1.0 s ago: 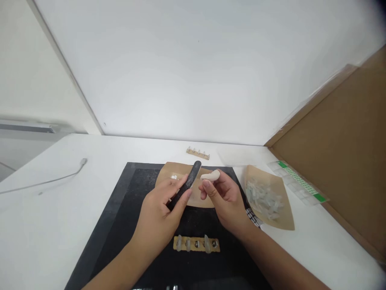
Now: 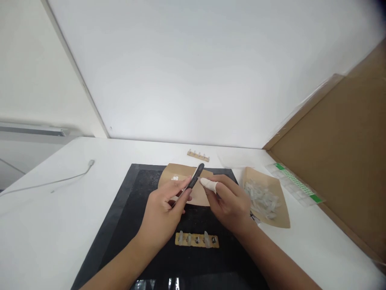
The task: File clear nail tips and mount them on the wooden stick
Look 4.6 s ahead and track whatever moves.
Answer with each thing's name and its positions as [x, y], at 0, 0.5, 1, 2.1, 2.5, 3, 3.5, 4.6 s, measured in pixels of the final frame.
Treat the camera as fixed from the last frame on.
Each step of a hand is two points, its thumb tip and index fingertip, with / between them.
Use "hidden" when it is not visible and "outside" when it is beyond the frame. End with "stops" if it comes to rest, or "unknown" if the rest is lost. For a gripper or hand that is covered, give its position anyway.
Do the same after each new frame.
clear nail tip: [200, 181] [192, 188] [197, 189] [194, 187] [195, 188] [191, 188] stops
left hand: [190, 190]/[194, 177] [189, 190]/[194, 177] [190, 190]/[201, 185] [191, 193]/[195, 182] [192, 194]/[197, 187] [190, 192]/[192, 209] [189, 192]/[193, 205] [189, 193]/[191, 211]
right hand: [207, 187]/[202, 190] [205, 192]/[194, 195] [199, 192]/[200, 191] [200, 189]/[199, 192] [202, 187]/[203, 193] [200, 187]/[201, 196] [198, 186]/[198, 195] [198, 184]/[203, 194]

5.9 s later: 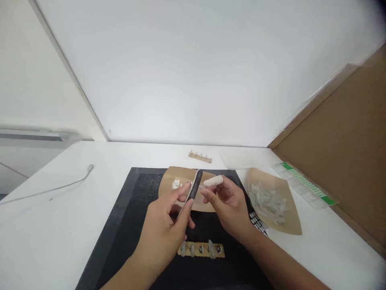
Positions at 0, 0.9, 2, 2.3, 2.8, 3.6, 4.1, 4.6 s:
black nail file: [191, 194] [192, 198] [145, 202] [135, 202] stops
clear nail tip: [201, 187] [198, 193] [197, 196] [197, 200] [200, 209] [202, 213] [211, 226] [204, 248]
left hand: [193, 202]/[190, 185] [191, 203]/[202, 193] [160, 178]/[163, 179] [192, 197]/[200, 195] [200, 206]/[200, 197] [205, 213]/[196, 196] [194, 212]/[192, 215] [198, 262]/[189, 247]
right hand: [202, 190]/[206, 188] [204, 190]/[208, 200] [196, 199]/[208, 202] [199, 202]/[208, 207] [206, 210]/[212, 222] [201, 229]/[210, 212] [210, 243]/[215, 223] [204, 271]/[212, 242]

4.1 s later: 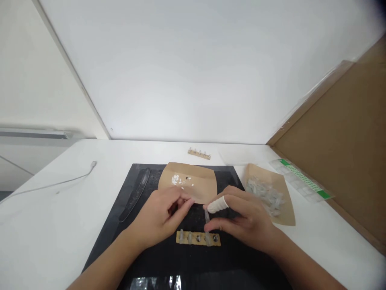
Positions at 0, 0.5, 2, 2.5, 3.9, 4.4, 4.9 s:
clear nail tip: [207, 215] [201, 237] [198, 238] hidden hidden hidden hidden
left hand: [191, 203]/[189, 206] [195, 249]/[186, 235] [193, 247]/[185, 237] [200, 257]/[196, 244] [208, 247]/[204, 247] [203, 238]/[199, 246] [202, 249]/[205, 244]
right hand: [206, 230]/[210, 212] [199, 256]/[208, 231] [196, 244]/[211, 235] [195, 255]/[211, 235] [239, 225]/[215, 216] [248, 244]/[213, 226] [247, 248]/[214, 227]

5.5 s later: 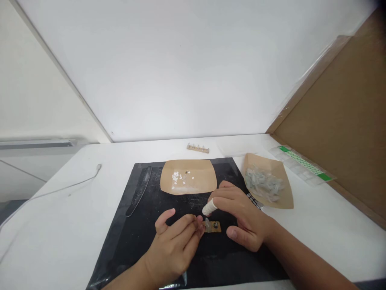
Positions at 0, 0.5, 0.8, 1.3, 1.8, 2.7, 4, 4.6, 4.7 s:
left hand: [201, 232]/[204, 231] [202, 226]/[204, 225] [201, 224]/[199, 230] [201, 223]/[203, 226] [200, 224]/[202, 228] [203, 227]/[198, 223] [202, 228]/[196, 226] [178, 207]/[188, 210] [173, 204]/[183, 204]
right hand: [230, 236]/[211, 219] [224, 236]/[212, 222] [223, 229]/[214, 220] [217, 230]/[217, 221] [215, 231]/[218, 223] [217, 218]/[217, 211] [215, 207]/[222, 211] [222, 178]/[224, 181] [224, 176]/[228, 181]

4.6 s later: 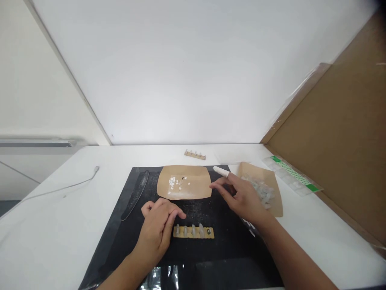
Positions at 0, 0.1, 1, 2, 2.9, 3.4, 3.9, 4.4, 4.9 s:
clear nail tip: hidden hidden hidden [250, 176] [191, 194] [191, 191] [189, 191] [199, 183] [199, 187]
left hand: [173, 211]/[183, 215] [168, 209]/[179, 209] [164, 176]/[171, 170] [165, 180]/[175, 169] [187, 191]/[193, 187] [188, 191]/[194, 188] [187, 191]/[190, 189] [155, 168]/[154, 165] [139, 190]/[132, 195]
right hand: [217, 184]/[218, 187] [218, 183]/[222, 188] [245, 187]/[251, 182] [254, 176]/[258, 183] [196, 195]/[200, 201] [192, 191]/[197, 198] [190, 194]/[190, 191] [202, 183]/[205, 189] [202, 185]/[208, 192]

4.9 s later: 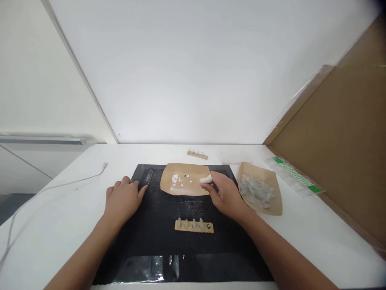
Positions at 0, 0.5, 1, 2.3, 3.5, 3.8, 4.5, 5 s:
black nail file: [142, 184] [146, 184] [147, 185] [191, 186] [184, 184] [182, 183] [181, 181] [182, 179]
clear nail tip: [200, 184] [200, 185] [199, 187] [196, 190] [190, 187] [187, 185] [186, 184] [191, 176]
left hand: [144, 185]/[137, 190] [148, 185]/[142, 194] [141, 186]/[141, 188] [196, 191]/[202, 196] [187, 187]/[186, 201] [184, 186]/[185, 196] [184, 185]/[183, 200] [183, 185]/[181, 201]
right hand: [204, 182]/[209, 189] [202, 184]/[207, 189] [202, 186]/[206, 190] [202, 188]/[205, 196] [197, 183]/[199, 192] [194, 181]/[196, 190] [193, 178]/[198, 188] [195, 176]/[200, 186]

